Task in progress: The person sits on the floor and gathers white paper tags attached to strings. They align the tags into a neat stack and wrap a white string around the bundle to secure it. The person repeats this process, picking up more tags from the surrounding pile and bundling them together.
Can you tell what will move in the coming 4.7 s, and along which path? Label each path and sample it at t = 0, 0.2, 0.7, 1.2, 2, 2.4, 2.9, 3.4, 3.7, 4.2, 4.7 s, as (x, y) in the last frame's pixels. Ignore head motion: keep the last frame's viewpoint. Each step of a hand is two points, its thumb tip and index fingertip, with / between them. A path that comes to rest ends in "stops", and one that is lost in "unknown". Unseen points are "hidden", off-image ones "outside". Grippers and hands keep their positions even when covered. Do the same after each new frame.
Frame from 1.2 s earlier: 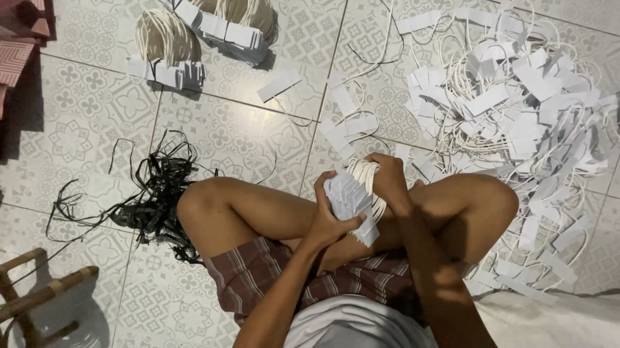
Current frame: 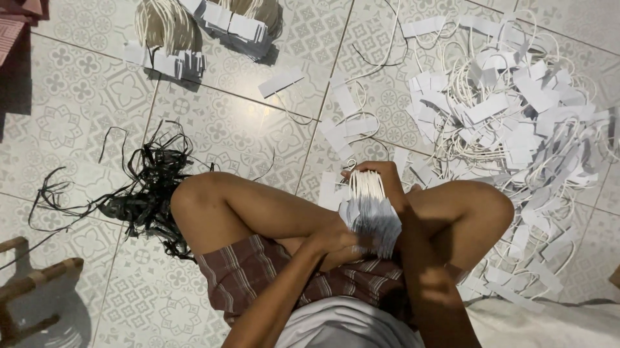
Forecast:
stack of white paper tags with string loops: (369, 211) (368, 203) (372, 195) (370, 196) (341, 199) (342, 195) (344, 192) (335, 186) (332, 184) (343, 190) (326, 198)
left hand: (365, 235)/(380, 220) (372, 222)/(380, 209) (385, 219)/(391, 202) (380, 212)/(384, 194) (342, 226)/(332, 201) (351, 228)/(346, 209) (355, 224)/(346, 206) (330, 181)/(341, 175) (327, 174)/(336, 164) (329, 178)/(342, 171) (310, 212)/(333, 187)
right hand: (341, 180)/(347, 177) (343, 172)/(348, 172) (342, 159)/(353, 175) (350, 153)/(361, 173) (358, 191)/(360, 169) (361, 191)/(364, 173) (356, 191)/(369, 188) (349, 210)/(348, 196) (354, 207)/(348, 192) (384, 240)/(370, 192) (390, 183)/(410, 172)

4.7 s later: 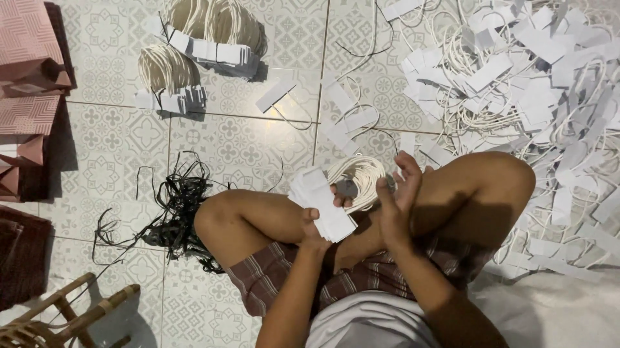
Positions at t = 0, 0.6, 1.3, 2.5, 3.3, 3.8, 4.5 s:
stack of white paper tags with string loops: (329, 198) (325, 201) (309, 178) (315, 174) (317, 173) (315, 175) (312, 171)
small bunch of white tags with strings: hidden hidden hidden hidden (412, 141) (388, 164) (389, 161)
left hand: (316, 215)/(334, 187) (316, 218)/(334, 193) (291, 181)/(306, 170) (301, 174)/(315, 163) stops
right hand: (380, 175)/(400, 159) (353, 180)/(360, 160) (415, 128)/(419, 110) (458, 142)/(459, 120) (421, 143)/(416, 116) (401, 154)/(400, 128) (401, 127)/(396, 114)

